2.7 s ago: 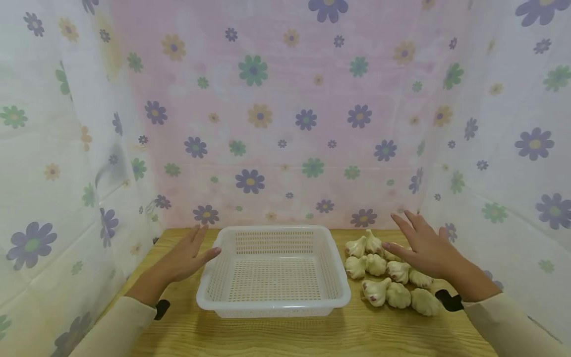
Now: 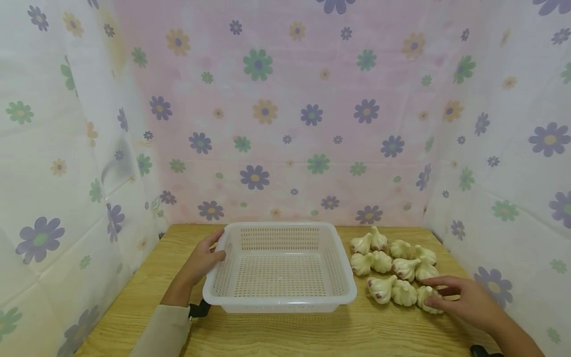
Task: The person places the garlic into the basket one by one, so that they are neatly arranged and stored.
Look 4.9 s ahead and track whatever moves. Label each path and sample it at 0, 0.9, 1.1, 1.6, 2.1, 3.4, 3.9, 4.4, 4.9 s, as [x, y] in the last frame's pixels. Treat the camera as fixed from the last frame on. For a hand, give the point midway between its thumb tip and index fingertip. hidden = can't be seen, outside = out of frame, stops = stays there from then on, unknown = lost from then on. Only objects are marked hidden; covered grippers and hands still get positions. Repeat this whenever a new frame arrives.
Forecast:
white garlic bulb: [430, 299] [431, 294] [430, 289] [422, 275] [393, 260] [331, 235] [309, 234] [294, 233] [281, 235]
right hand: [431, 291] [434, 289] [433, 285] [424, 269] [396, 255] [333, 235] [313, 234] [297, 232] [284, 233]

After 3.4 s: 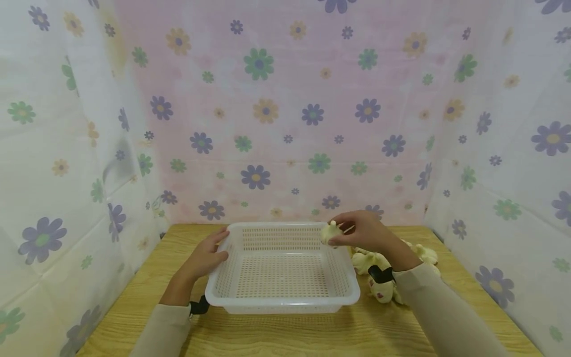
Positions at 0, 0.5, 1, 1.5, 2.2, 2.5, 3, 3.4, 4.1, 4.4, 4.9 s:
white garlic bulb: [332, 235] [311, 233] [295, 233] [282, 235] [269, 243] [264, 246] [255, 248] [253, 251] [248, 254] stops
right hand: [335, 234] [315, 233] [298, 232] [286, 233] [275, 239] [270, 242] [262, 247] [260, 249] [259, 254] stops

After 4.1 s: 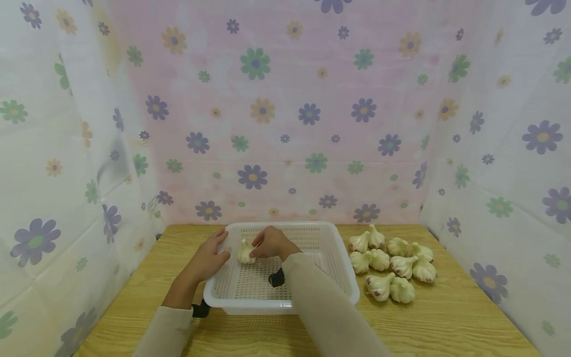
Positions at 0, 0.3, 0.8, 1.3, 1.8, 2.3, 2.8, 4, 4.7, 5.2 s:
right hand: [256, 253] [256, 254] [256, 255] [256, 253] [250, 241] [256, 228] [290, 230] [383, 246] [406, 267] [410, 276]

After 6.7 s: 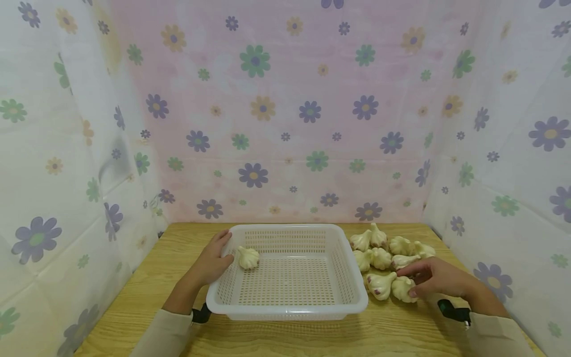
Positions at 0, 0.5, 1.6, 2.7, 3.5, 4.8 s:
white garlic bulb: [404, 290] [405, 288] [406, 283] [403, 273] [390, 256] [350, 230]
right hand: [412, 283] [412, 280] [414, 276] [411, 266] [404, 250] [358, 227]

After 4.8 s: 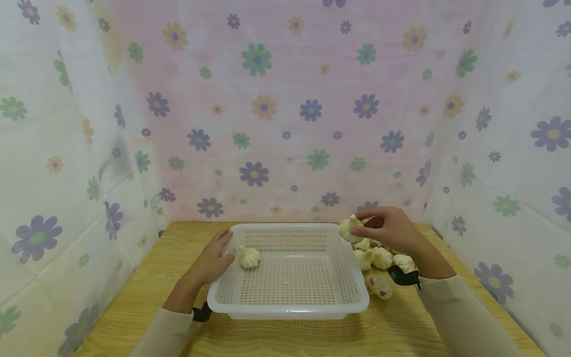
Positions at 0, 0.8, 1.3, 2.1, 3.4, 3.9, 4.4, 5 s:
white garlic bulb: [352, 229] [314, 221] [297, 224] [285, 237] [275, 253] [270, 255] stops
right hand: [359, 226] [319, 217] [301, 223] [289, 235] [282, 253] [278, 254] stops

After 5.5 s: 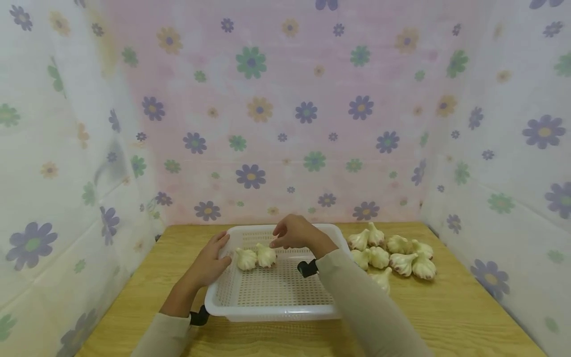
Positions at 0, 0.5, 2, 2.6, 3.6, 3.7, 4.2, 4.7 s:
right hand: [277, 242] [295, 238] [378, 250] [391, 264] [390, 277] [389, 277] stops

